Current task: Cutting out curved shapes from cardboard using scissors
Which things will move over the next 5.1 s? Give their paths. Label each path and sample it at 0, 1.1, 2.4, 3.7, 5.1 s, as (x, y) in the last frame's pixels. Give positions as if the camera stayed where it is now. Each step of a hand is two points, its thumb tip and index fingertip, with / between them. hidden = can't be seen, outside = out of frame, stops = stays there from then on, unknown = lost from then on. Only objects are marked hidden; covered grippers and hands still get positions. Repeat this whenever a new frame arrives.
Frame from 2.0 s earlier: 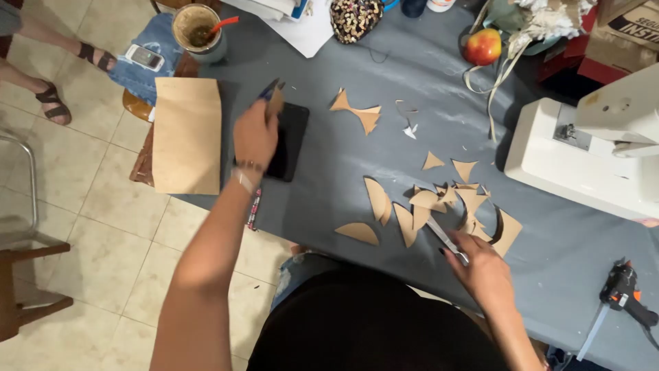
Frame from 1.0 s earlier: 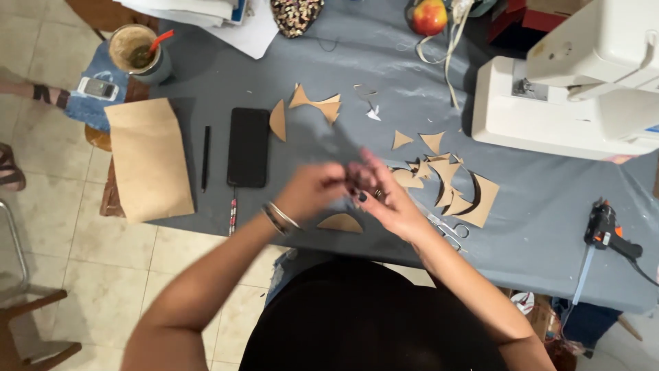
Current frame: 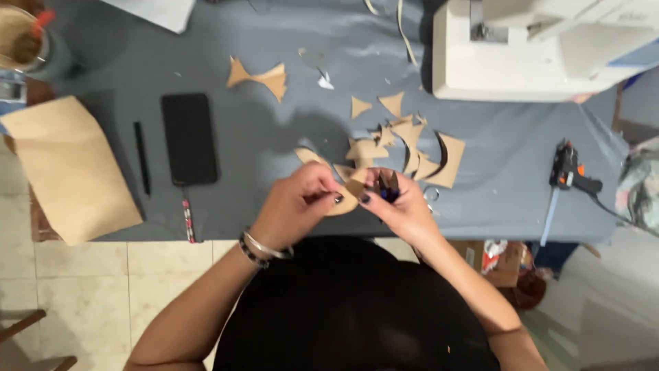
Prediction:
half-moon cardboard piece: (343, 200) (354, 208) (360, 214) stops
small dark blue cutting tool: (386, 188) (376, 236) (376, 240) stops
left hand: (336, 199)/(335, 188) (361, 221)/(365, 199) (366, 226)/(369, 209) stops
right hand: (360, 194)/(366, 185) (383, 235)/(371, 253) (381, 239)/(386, 266) (386, 242)/(381, 264) (386, 242)/(392, 271)

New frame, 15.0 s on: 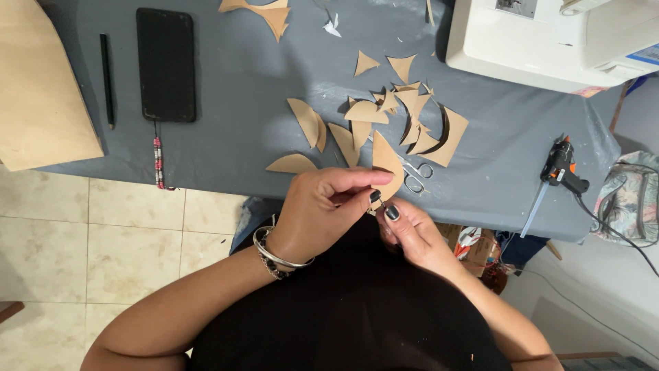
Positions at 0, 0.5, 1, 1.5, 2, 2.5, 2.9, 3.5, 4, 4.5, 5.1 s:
half-moon cardboard piece: (388, 167) (386, 165) (387, 168) (387, 170) (384, 163) (389, 166) (392, 168) (393, 168) (401, 172) (402, 164) (406, 167)
left hand: (374, 192)/(385, 170) (372, 192)/(382, 170) (371, 194)/(382, 172) (371, 197)/(381, 176) (371, 194)/(381, 170) (373, 196)/(384, 171) (373, 197)/(385, 174) (380, 206)/(375, 192) (380, 204)/(380, 203) (381, 197)/(379, 196) (383, 202)/(378, 204)

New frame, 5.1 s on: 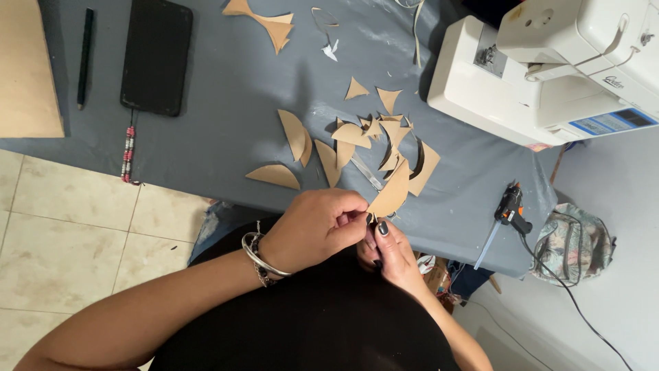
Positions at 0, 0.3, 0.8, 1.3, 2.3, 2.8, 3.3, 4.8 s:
left hand: (368, 223)/(361, 223) (369, 222)/(362, 223) (366, 214)/(362, 214) (367, 216)/(366, 216) (369, 217)/(368, 214) (366, 214)/(364, 211) (367, 217)/(365, 216) (370, 210)/(368, 209)

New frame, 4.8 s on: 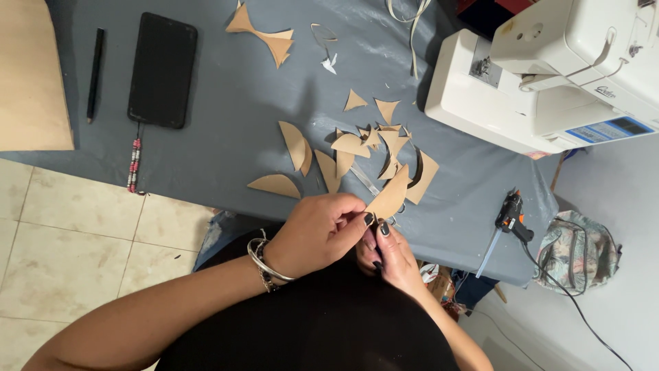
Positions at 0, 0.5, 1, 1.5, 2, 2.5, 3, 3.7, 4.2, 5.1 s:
half-moon cardboard piece: (390, 195) (392, 196) (391, 196) (388, 195) (391, 195) (385, 192) (358, 181) (239, 152) (196, 142) (192, 151)
small dark blue cutting tool: (374, 231) (373, 231) (372, 231) (373, 230) (374, 230) (372, 228) (346, 219) (254, 197) (220, 188) (223, 198)
left hand: (367, 218)/(366, 217) (366, 220)/(366, 215) (366, 220)/(364, 220) (364, 218)/(362, 218) (366, 220)/(363, 218) (362, 217)/(359, 215) (332, 213)/(332, 210) (217, 190)/(224, 185) (173, 179)/(184, 175) (162, 187)/(174, 185)
right hand: (380, 223)/(367, 250) (377, 224)/(370, 248) (376, 224)/(373, 249) (380, 222)/(368, 248) (380, 220)/(369, 245) (378, 218)/(366, 245) (350, 212)/(346, 237) (256, 187)/(258, 217) (221, 180)/(222, 211) (224, 189)/(231, 219)

